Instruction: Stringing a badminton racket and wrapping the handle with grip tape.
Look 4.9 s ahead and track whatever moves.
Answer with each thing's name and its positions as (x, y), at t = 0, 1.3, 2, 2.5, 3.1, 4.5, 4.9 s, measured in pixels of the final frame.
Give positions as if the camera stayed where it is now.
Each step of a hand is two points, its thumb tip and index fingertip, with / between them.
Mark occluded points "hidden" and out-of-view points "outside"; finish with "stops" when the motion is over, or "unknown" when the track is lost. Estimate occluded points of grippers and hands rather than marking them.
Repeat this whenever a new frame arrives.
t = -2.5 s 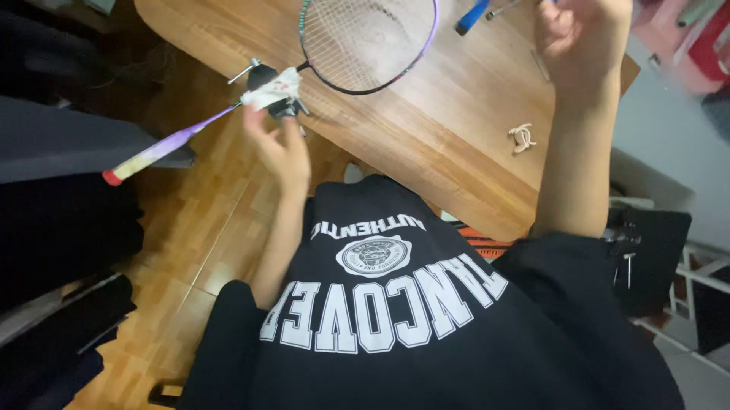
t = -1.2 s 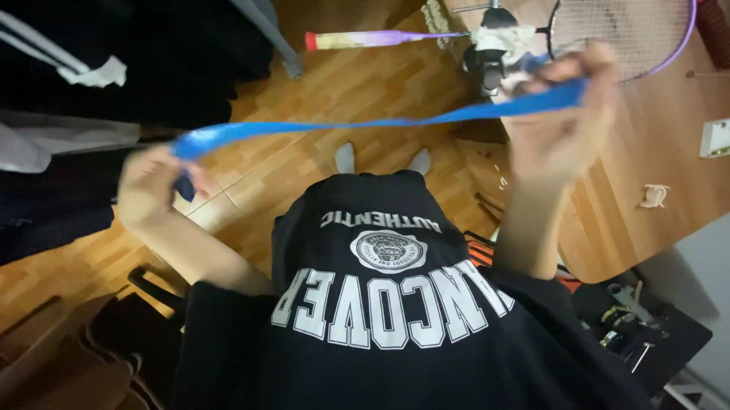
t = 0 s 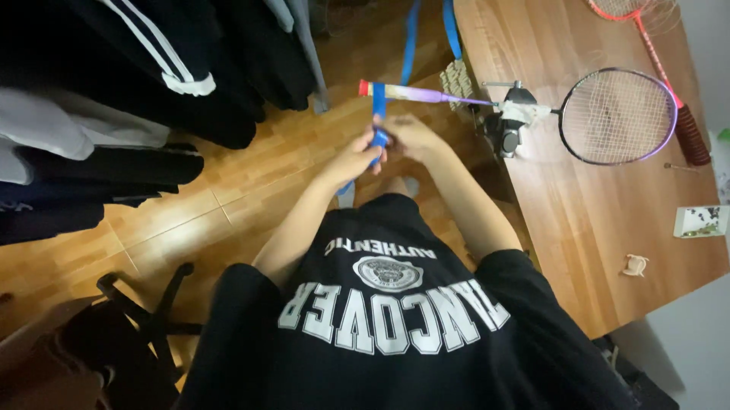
blue grip tape: (380, 123) (377, 91) (373, 80) (373, 84) (372, 92) (365, 119) (417, 110)
left hand: (380, 150)/(387, 145) (369, 102)/(367, 101) (367, 97)/(362, 96) (369, 95)/(361, 93) (369, 101)/(365, 83) (361, 108)/(363, 89) (368, 110)/(366, 93)
right hand: (377, 117)/(373, 134) (379, 79)/(375, 78) (370, 63)/(375, 61) (367, 75)/(369, 76) (373, 88)/(365, 91) (376, 132)/(363, 143) (428, 72)/(397, 81)

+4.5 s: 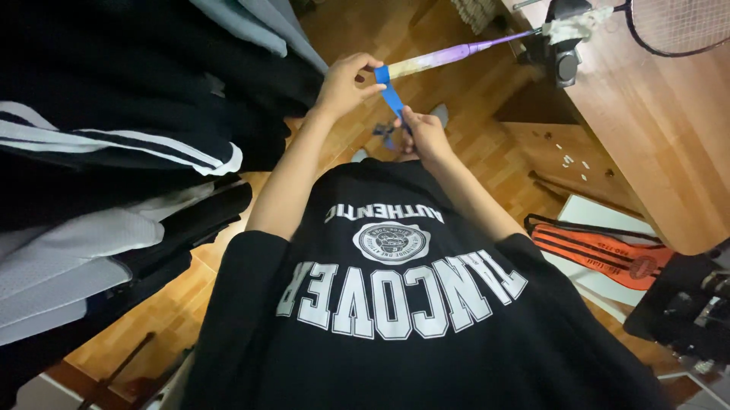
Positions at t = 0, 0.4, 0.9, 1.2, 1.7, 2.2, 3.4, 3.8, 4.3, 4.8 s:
blue grip tape: (391, 98) (453, 81) (386, 24) (378, 41) (376, 87) (394, 110) (360, 25) (360, 85) (360, 78) (357, 74)
left hand: (383, 88)/(379, 66) (392, 90)/(384, 71) (389, 66)/(375, 68) (384, 59)/(377, 65) (374, 65)/(370, 69) (376, 98)/(378, 70) (368, 64)/(362, 73) (365, 67)/(360, 70) (365, 63)/(361, 68) (355, 50)/(354, 62)
right hand: (406, 107)/(397, 124) (466, 52)/(427, 74) (462, 31)/(440, 42) (448, 110)/(435, 110) (379, 103)/(377, 104) (410, 126)/(399, 142) unknown

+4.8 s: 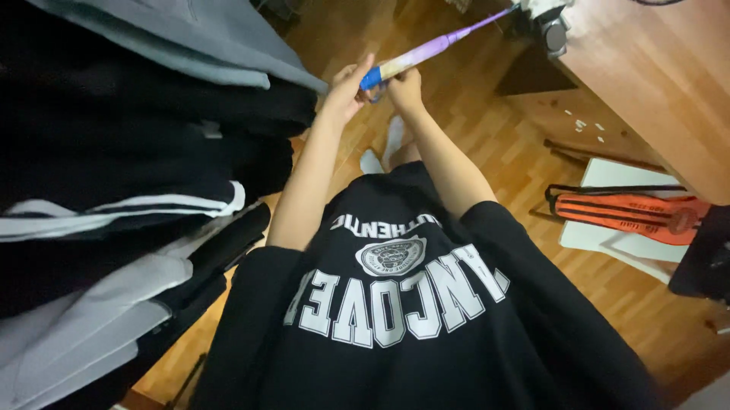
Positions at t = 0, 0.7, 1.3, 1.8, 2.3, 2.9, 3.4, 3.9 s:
blue grip tape: (372, 82) (398, 111) (403, 106) (396, 47) (379, 41) (379, 92) (401, 104) (392, 87)
left hand: (368, 61)/(368, 72) (384, 100)/(386, 73) (387, 85)/(395, 75) (390, 82)/(387, 77) (389, 64)/(386, 73) (389, 78)/(380, 87) (391, 83)/(390, 82) (381, 85)/(383, 74)
right hand: (385, 73)/(379, 64) (415, 139)/(409, 152) (413, 108)/(401, 126) outside outside/(392, 1) (400, 92)/(401, 52) (414, 114)/(406, 130) (409, 68)/(401, 91)

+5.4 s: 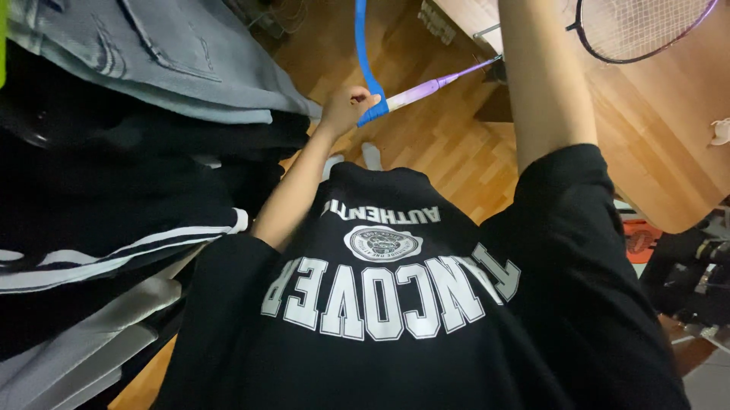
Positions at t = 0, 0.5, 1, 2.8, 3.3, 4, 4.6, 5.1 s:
blue grip tape: (367, 71) (369, 115) (389, 120) (377, 81) (368, 113) (392, 120) (383, 123) (387, 138)
right hand: (408, 16)/(402, 31) (374, 121)/(373, 90) (404, 124)/(400, 143) (395, 33)/(386, 35) (393, 112)/(390, 78) (407, 136)/(399, 150) (387, 112)/(377, 120) (384, 179)/(377, 179)

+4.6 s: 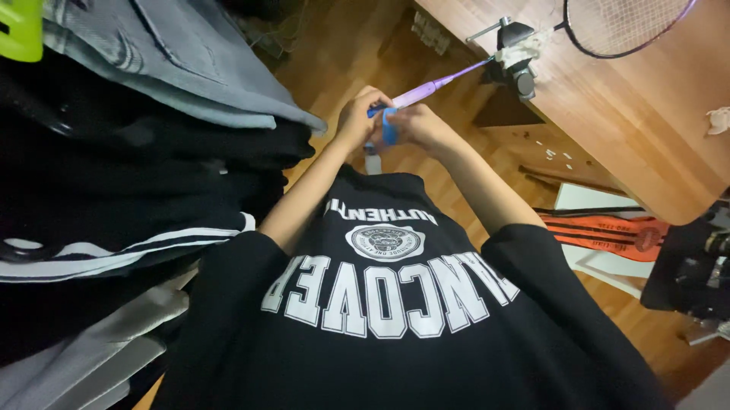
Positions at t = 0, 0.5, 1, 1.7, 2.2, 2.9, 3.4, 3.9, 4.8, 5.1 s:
blue grip tape: (388, 122) (393, 136) (378, 69) (371, 116) (378, 115) (388, 105) (405, 119) (381, 74) (388, 113) (388, 114)
left hand: (389, 111)/(389, 106) (390, 106)/(384, 102) (392, 104)/(388, 99) (388, 102)/(371, 103) (385, 101)/(367, 104) (391, 102)/(383, 90) (387, 96)/(384, 97) (386, 95)/(382, 98) (381, 102)/(381, 103) (378, 101)/(382, 97)
right hand: (392, 111)/(382, 119) (392, 173)/(386, 174) unknown

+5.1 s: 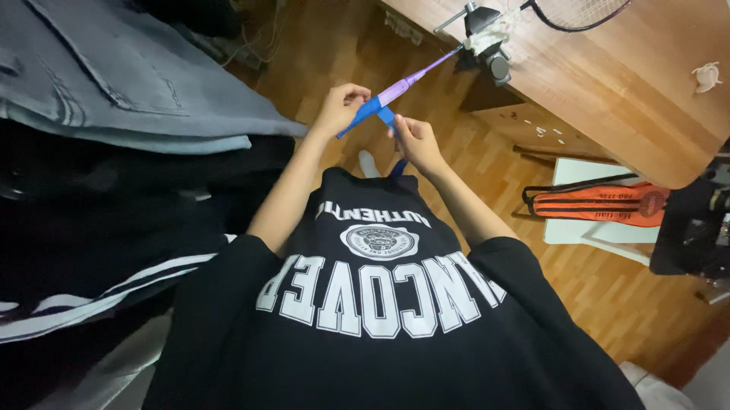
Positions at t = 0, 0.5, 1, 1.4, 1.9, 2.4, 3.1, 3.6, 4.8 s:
blue grip tape: (375, 112) (392, 114) (368, 70) (365, 108) (379, 107) (372, 107) (412, 95) (370, 60) (391, 105)
left hand: (364, 99)/(368, 95) (377, 100)/(379, 97) (382, 96)/(374, 92) (379, 94)/(365, 89) (378, 93)/(377, 97) (384, 105)/(380, 94) (383, 99)/(377, 95) (383, 99)/(364, 91) (381, 100)/(381, 87)
right hand: (398, 116)/(392, 136) (391, 83)/(389, 115) unknown

